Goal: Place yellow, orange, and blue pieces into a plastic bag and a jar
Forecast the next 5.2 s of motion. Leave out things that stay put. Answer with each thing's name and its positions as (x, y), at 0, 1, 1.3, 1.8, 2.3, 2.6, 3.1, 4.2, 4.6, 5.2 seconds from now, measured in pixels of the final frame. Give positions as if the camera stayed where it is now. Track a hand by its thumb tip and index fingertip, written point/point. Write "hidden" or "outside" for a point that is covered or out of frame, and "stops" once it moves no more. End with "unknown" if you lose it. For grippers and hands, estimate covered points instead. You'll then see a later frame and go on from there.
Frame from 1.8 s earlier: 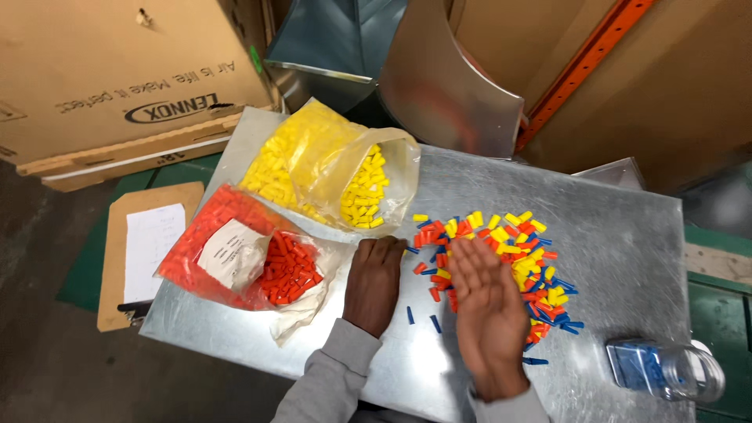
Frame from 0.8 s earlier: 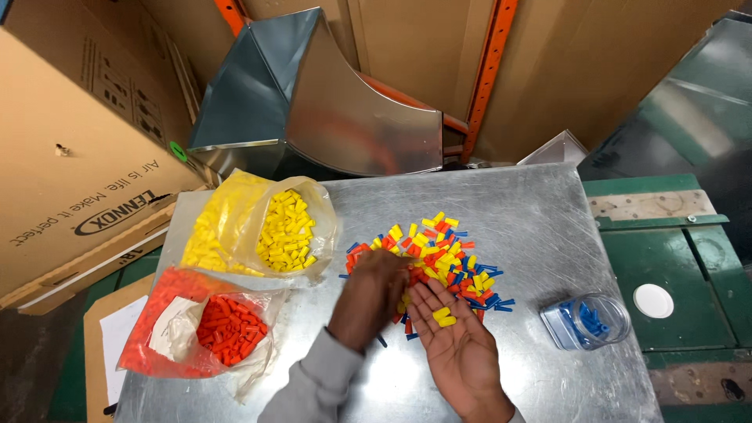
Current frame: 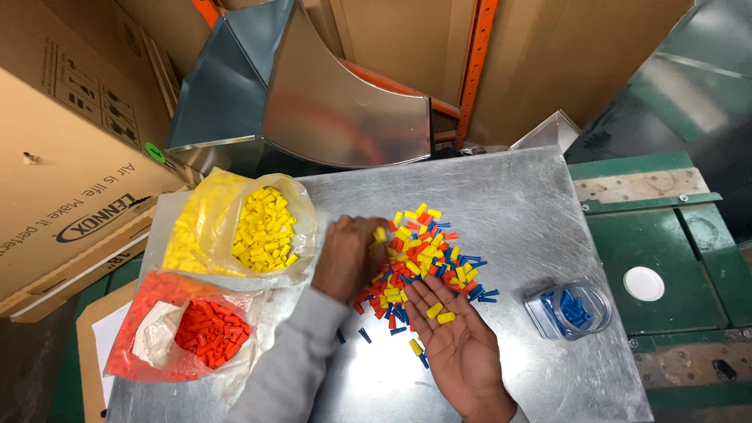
handful of yellow wire connectors: (441, 314) (453, 353) (446, 356) (466, 364) (460, 367) (466, 366) (462, 370) (463, 363) (478, 358) (455, 363)
left hand: (383, 245)/(388, 228) (379, 314)/(394, 298) (423, 351)/(435, 339) (413, 349)/(413, 337) (404, 314)/(405, 299) (405, 316)/(399, 301) (402, 312)/(398, 303) (439, 348)/(438, 335) (433, 330)/(441, 316) (441, 357)/(448, 349)
right hand: (463, 294)/(429, 277) (474, 335)/(440, 316) (461, 338)/(442, 323) (488, 355)/(469, 350) (472, 353)/(455, 341) (482, 352)/(462, 341) (473, 350)/(457, 348) (480, 343)/(456, 330) (493, 338)/(472, 327) (464, 333)/(440, 318)

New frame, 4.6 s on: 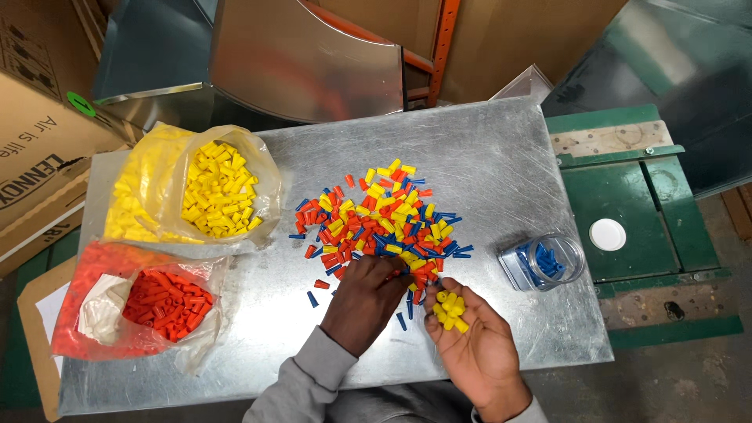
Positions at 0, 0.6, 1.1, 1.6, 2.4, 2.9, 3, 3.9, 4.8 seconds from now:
handful of yellow wire connectors: (450, 311) (427, 318) (371, 290) (233, 187) hidden hidden hidden hidden hidden
handful of yellow wire connectors: hidden hidden hidden hidden hidden hidden hidden (430, 258) (427, 299)
left hand: (406, 287)/(413, 273) (413, 313)/(421, 305) (257, 319)/(263, 309) (212, 341)/(222, 331) (248, 317)/(259, 303) (322, 268)/(327, 255) (322, 252)/(326, 240) (358, 242)/(352, 234) (380, 252)/(388, 245)
right hand: (466, 291)/(444, 282) (437, 288)/(413, 275) (384, 269)/(364, 256) (234, 165)/(232, 150) (375, 179)/(359, 180) (406, 249)/(411, 223) (398, 250)/(404, 226) (451, 246)/(422, 234) (447, 279)/(415, 268)

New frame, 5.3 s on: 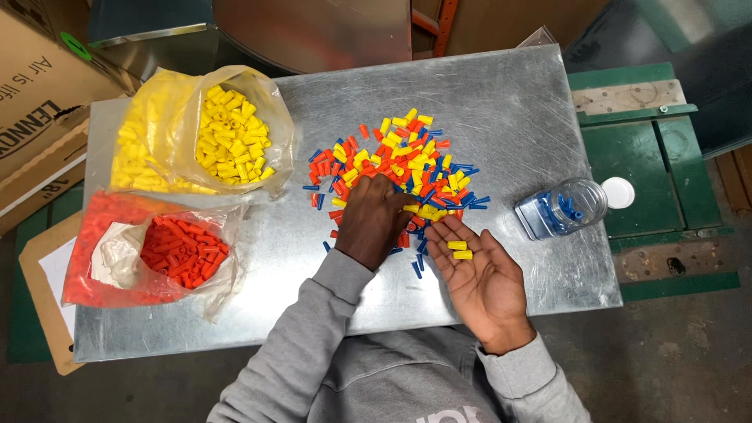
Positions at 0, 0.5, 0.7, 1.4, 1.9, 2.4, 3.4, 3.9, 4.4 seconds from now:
handful of yellow wire connectors: (459, 250) (464, 252) (471, 252) (482, 250) (480, 253) (468, 256) (466, 254) (471, 254) (463, 255)
left hand: (406, 210)/(410, 200) (423, 220)/(419, 211) (421, 219)/(415, 212) (436, 218)/(433, 210) (435, 220)/(432, 211) (432, 220)/(428, 213) (438, 228)/(433, 216) (413, 193)/(422, 182) (450, 224)/(454, 201)
right hand: (485, 231)/(449, 217) (492, 235)/(456, 220) (501, 235)/(466, 220) (503, 234)/(475, 219) (506, 236)/(476, 218) (494, 240)/(461, 224) (493, 237)/(459, 222) (492, 240)/(464, 225) (488, 241)/(458, 225)

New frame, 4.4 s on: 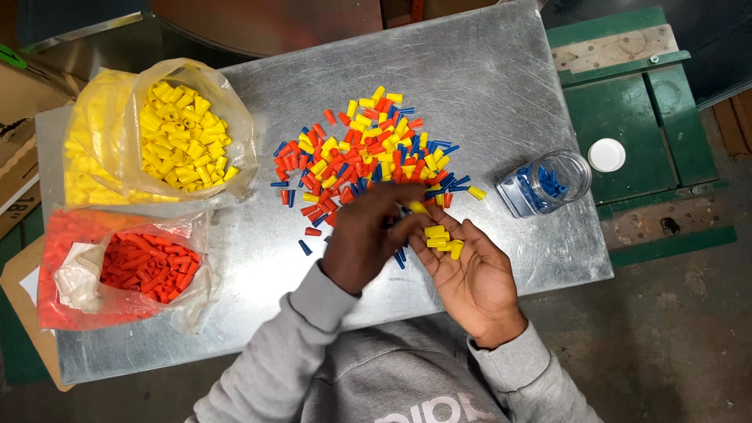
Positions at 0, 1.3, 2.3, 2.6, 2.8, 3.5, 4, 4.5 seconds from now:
handful of yellow wire connectors: (443, 241) (463, 254) (407, 255) (399, 257) (393, 260) (382, 272) (321, 208) (169, 129)
left hand: (423, 212)/(425, 188) (326, 171)/(323, 161) (338, 188)/(330, 183) (329, 184)/(322, 187) (359, 222)/(353, 222) (301, 209)/(298, 209) (256, 285)/(252, 265) (206, 301)/(209, 292)
right hand: (468, 223)/(436, 209) (483, 233)/(452, 224) (422, 231)/(394, 231) (413, 235)/(385, 233) (410, 240)/(383, 232) (394, 253)/(370, 245) (329, 189)/(316, 171) (189, 108)/(173, 86)

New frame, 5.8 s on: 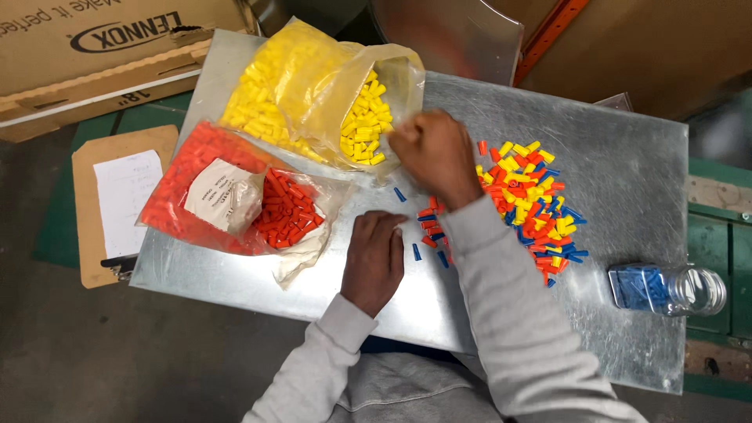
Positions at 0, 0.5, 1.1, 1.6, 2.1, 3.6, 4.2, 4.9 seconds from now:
handful of orange wire connectors: hidden hidden hidden hidden (445, 216) (502, 257) (466, 272) (475, 279)
left hand: (396, 229)/(406, 221) (412, 208)/(417, 168) (404, 230)/(429, 199) (415, 241)/(423, 228) (426, 239)/(427, 227) (412, 226)/(411, 209) (461, 249)/(468, 228) (456, 258)/(474, 243)
right hand: (391, 137)/(404, 145) (448, 161)/(427, 165) (466, 229)/(465, 217) (442, 220)/(446, 203) (446, 224)/(447, 210) (530, 244)/(501, 227) (497, 254)/(464, 239) (508, 263)/(471, 249)

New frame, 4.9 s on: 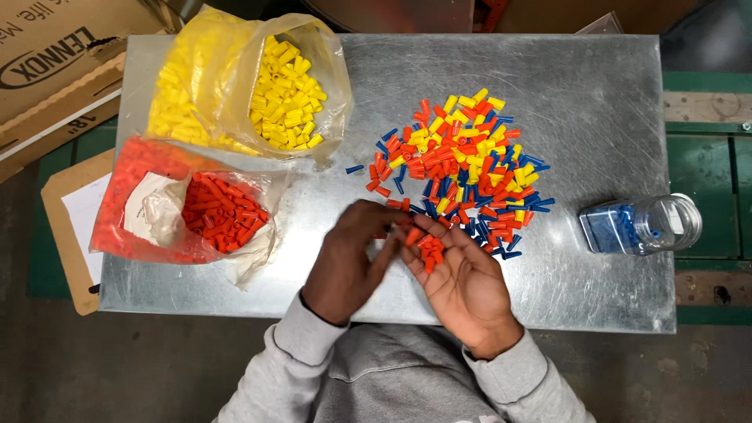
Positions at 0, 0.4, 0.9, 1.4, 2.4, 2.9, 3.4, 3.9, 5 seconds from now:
handful of orange wire connectors: (429, 249) (451, 259) (463, 258) (471, 257) (465, 209) (458, 203) (452, 214) (470, 204) (462, 214)
left hand: (395, 232)/(409, 213) (385, 237)/(390, 231) (408, 233)/(407, 209) (392, 217)/(389, 205) (383, 193)/(391, 179) (383, 196)/(390, 193) (429, 201)/(445, 194) (379, 217)/(394, 208) (387, 213)/(391, 205)
right hand: (460, 226)/(422, 218) (478, 236)/(442, 225) (484, 240)/(451, 225) (492, 238)/(458, 227) (487, 192)/(455, 172) (484, 186)/(454, 162) (476, 198)/(449, 177) (498, 190)/(468, 166) (486, 196)/(455, 179)

